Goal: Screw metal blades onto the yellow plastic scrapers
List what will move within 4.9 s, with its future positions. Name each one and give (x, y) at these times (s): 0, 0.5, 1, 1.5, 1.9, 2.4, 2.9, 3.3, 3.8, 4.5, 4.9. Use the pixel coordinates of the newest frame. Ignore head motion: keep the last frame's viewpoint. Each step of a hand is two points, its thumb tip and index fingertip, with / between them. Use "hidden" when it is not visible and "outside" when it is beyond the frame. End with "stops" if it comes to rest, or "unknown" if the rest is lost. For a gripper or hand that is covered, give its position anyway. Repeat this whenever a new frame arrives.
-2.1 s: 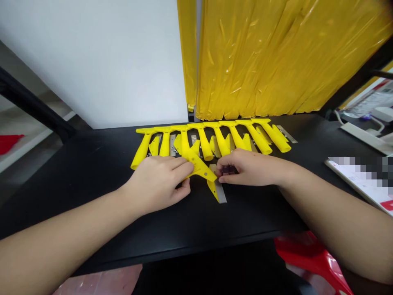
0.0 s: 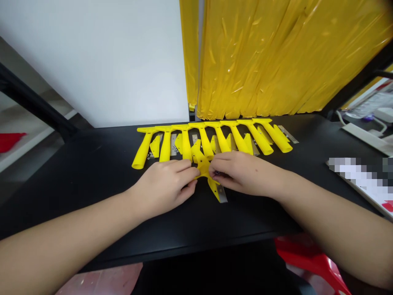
yellow plastic scraper handle: (195, 166) (198, 167) (183, 155) (210, 156) (276, 168) (265, 178) (241, 185) (209, 198) (157, 213) (210, 213) (221, 213)
yellow clamp plate: (214, 189) (214, 189) (214, 189) (216, 192) (217, 194) (211, 181) hidden hidden hidden hidden (127, 155)
metal blade: (222, 193) (222, 193) (222, 193) (221, 189) (220, 186) (219, 184) hidden hidden hidden hidden (132, 155)
small screwdriver: hidden (226, 176) (225, 184) (238, 176) hidden hidden hidden hidden hidden hidden hidden
left hand: (195, 180)/(197, 178) (194, 179)/(194, 179) (183, 162)/(185, 154) (211, 137)/(197, 132) (225, 194)/(230, 194) (204, 189)/(210, 168) (206, 192)/(210, 172) (171, 201)/(183, 179) (116, 201)/(133, 180) (130, 159)/(143, 148) (106, 161)/(110, 156)
right hand: (215, 177)/(213, 180) (224, 183)/(224, 184) (226, 193)/(223, 195) (219, 199)/(219, 157) (306, 192)/(290, 175) (295, 182)/(282, 175) (264, 189)/(255, 183) (231, 202)/(226, 197) (181, 220)/(175, 215) (232, 223)/(226, 217) (242, 218)/(238, 207)

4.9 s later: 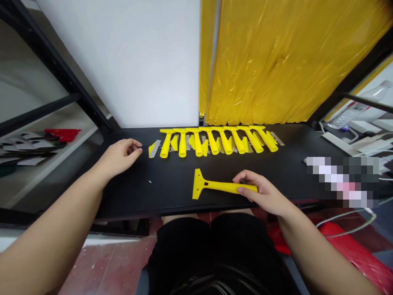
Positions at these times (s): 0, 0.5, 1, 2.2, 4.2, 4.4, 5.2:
yellow plastic scraper handle: (222, 187) (223, 190) (223, 191) (225, 184) hidden (147, 145) (147, 144)
left hand: (142, 151)/(142, 148) (157, 175)/(157, 178) (156, 146)/(157, 147) (149, 144)/(150, 144) unknown
right hand: (237, 189)/(235, 184) (237, 190)/(235, 185) (238, 191)/(235, 185) (244, 182)/(241, 181) (275, 115)/(282, 116) (274, 116)/(280, 117) (272, 117)/(278, 118)

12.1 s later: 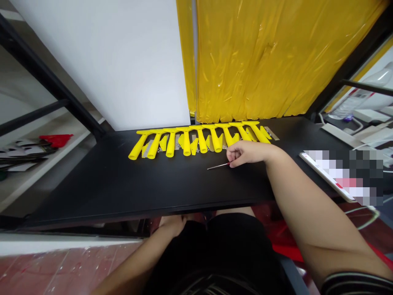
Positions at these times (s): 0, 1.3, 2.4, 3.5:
small screwdriver: (223, 165) (205, 166) (205, 168) (201, 167)
right hand: (230, 168)/(233, 164) (211, 171)/(210, 166) (211, 171)/(213, 170) (213, 167)/(215, 166)

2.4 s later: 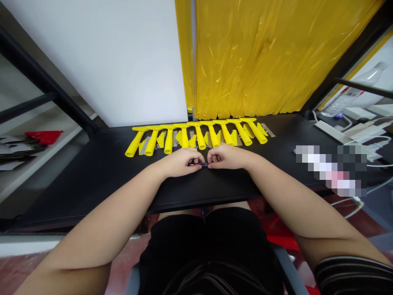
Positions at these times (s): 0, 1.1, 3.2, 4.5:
small screwdriver: (203, 165) (199, 164) (195, 165) (115, 172)
yellow plastic scraper handle: (257, 132) (257, 132) hidden (231, 139)
left hand: (199, 167)/(203, 166) (198, 167)/(204, 166) (192, 168)/(194, 167) (119, 174)/(121, 172)

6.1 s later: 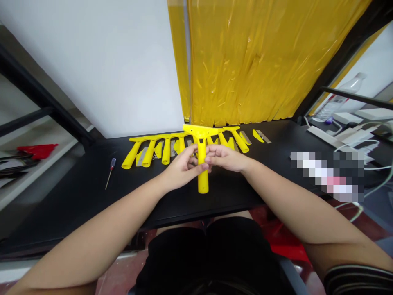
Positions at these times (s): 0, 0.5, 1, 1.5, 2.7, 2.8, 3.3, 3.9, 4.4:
yellow plastic scraper handle: (202, 159) (184, 180) (185, 184) (183, 183) (185, 181) stops
yellow clamp plate: (257, 136) (257, 136) (252, 148) (246, 164) (220, 173) stops
metal blade: (264, 137) (264, 137) (264, 137) (264, 137) (264, 137) (264, 137) (264, 137) (264, 137) (220, 166)
left hand: (208, 167)/(207, 150) (195, 186)/(197, 178) (194, 191)/(200, 178) (192, 189)/(198, 179) (189, 186)/(193, 181) stops
right hand: (205, 163)/(203, 161) (254, 131)/(256, 124) unknown

